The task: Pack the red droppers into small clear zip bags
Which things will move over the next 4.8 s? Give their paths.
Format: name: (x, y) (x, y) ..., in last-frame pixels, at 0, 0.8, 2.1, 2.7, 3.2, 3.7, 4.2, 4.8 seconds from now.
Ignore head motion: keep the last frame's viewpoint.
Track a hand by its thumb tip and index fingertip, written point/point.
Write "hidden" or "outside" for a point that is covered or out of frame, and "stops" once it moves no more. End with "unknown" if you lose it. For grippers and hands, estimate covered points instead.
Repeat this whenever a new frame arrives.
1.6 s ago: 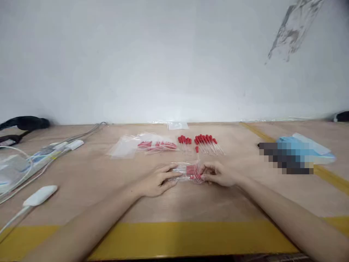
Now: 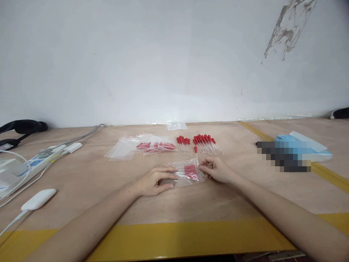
clear zip bag: (187, 172) (182, 169) (183, 170) (184, 170) (184, 171) (184, 171) (184, 170) (192, 158)
red-bulb dropper: (196, 154) (201, 151) (205, 151) (193, 158) (185, 163) (183, 163) (180, 164) hidden
left hand: (173, 187)/(179, 178) (170, 183)/(176, 175) (170, 182)/(176, 168) (171, 182)/(177, 167) (171, 182)/(177, 166) (171, 183)/(177, 168) (172, 183)/(177, 166) (160, 162)/(159, 149)
right hand: (199, 168)/(201, 169) (198, 155)/(198, 156) (206, 145)/(210, 143) (200, 152)/(205, 153) (192, 162)/(193, 160) (191, 162)/(194, 161) (196, 154)/(195, 160) (204, 147)/(200, 148)

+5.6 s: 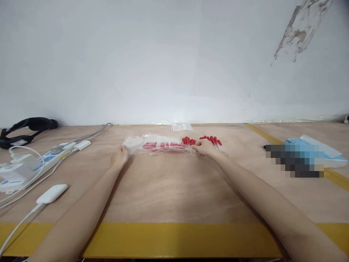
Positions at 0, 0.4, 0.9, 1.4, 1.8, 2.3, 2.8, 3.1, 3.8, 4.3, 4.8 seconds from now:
clear zip bag: (130, 146) (179, 155) (191, 176) (191, 175) stops
red-bulb dropper: hidden (193, 146) (210, 153) (207, 159) (201, 169) (191, 169) (189, 171) (190, 171) stops
red-bulb dropper: hidden hidden hidden hidden hidden hidden (199, 147) (199, 147) (215, 153) (203, 162) (200, 167)
left hand: (124, 145)/(125, 150) (165, 162)/(173, 154) (177, 184)/(185, 175) (178, 185)/(185, 172) (178, 185)/(186, 169) (180, 182)/(184, 169) (180, 180)/(186, 170) (180, 180)/(186, 170) (179, 180)/(186, 170) (180, 182)/(185, 164) (180, 183)/(184, 164)
right hand: (192, 148)/(196, 152) (191, 147)/(192, 146) (209, 150)/(210, 141) (208, 155)/(214, 153) (209, 174)/(211, 167) (200, 170)/(199, 171) (202, 165)/(200, 167) (198, 146)/(199, 144) (216, 150)/(220, 142) (209, 156)/(212, 155) (205, 167)/(207, 165)

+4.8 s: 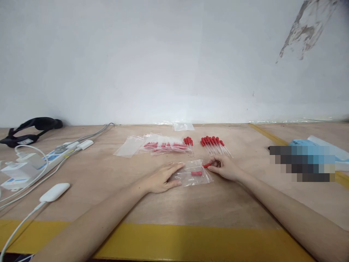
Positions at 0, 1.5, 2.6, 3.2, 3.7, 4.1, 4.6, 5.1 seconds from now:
red-bulb dropper: (201, 167) (191, 172) stops
red-bulb dropper: hidden (190, 142) (212, 161) (194, 170) (190, 171) stops
red-bulb dropper: hidden hidden (188, 145) (188, 145) (188, 145) (188, 145) (193, 138) (218, 155)
left hand: (181, 183)/(185, 165) (178, 183)/(176, 176) (179, 181)/(185, 171) (178, 181)/(185, 165) (179, 181)/(184, 166) stops
right hand: (207, 167)/(208, 166) (189, 142)/(190, 142) (213, 157)/(216, 153) (206, 171)/(204, 166) (207, 161)/(207, 160) (191, 144)/(192, 146) (192, 136)/(193, 140) (216, 152)/(225, 148)

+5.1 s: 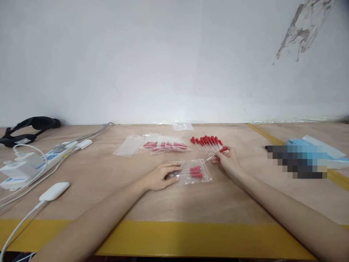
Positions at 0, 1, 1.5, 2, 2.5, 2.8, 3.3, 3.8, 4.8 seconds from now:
clear zip bag: (193, 172) (192, 171) (191, 170) (191, 171) (192, 170) (191, 170) (191, 171) (192, 171) (178, 147)
red-bulb dropper: (216, 154) (193, 166) (187, 169) (187, 169) (188, 168) hidden hidden hidden hidden
red-bulb dropper: hidden hidden hidden (197, 141) (210, 155) (195, 165) (188, 165) (188, 166) hidden
right hand: (214, 152)/(223, 147) (202, 166)/(203, 164) (204, 148)/(205, 147) (196, 142)/(196, 140) (210, 152)/(216, 150) (200, 163)/(203, 162) (196, 162)/(198, 164) (198, 164)/(197, 164) (188, 143)/(188, 148)

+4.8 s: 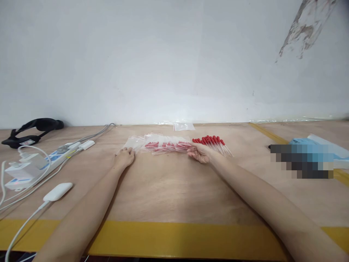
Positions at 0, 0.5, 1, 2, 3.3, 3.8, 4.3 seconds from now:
clear zip bag: (133, 146) (140, 137) (198, 179) (196, 171) stops
red-bulb dropper: hidden (216, 143) (212, 136) (213, 161) (202, 171) (198, 176) (194, 175)
left hand: (134, 150)/(134, 150) (133, 140)/(134, 135) (184, 186)/(190, 174) (183, 182)/(189, 168) (183, 182)/(189, 168) (183, 183)/(189, 168) (183, 184)/(189, 171)
right hand: (190, 143)/(190, 148) (212, 145)/(214, 148) (212, 137)/(212, 141) (216, 157)/(219, 156) (208, 175)/(208, 172) (208, 178)/(204, 178) unknown

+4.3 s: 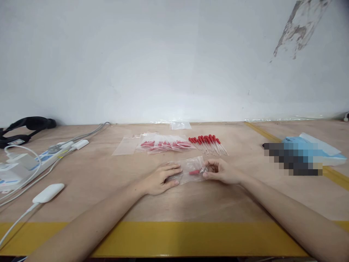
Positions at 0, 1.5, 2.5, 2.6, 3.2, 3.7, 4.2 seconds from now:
red-bulb dropper: hidden (217, 156) (192, 174) stops
red-bulb dropper: hidden hidden hidden hidden hidden (213, 151) (199, 164)

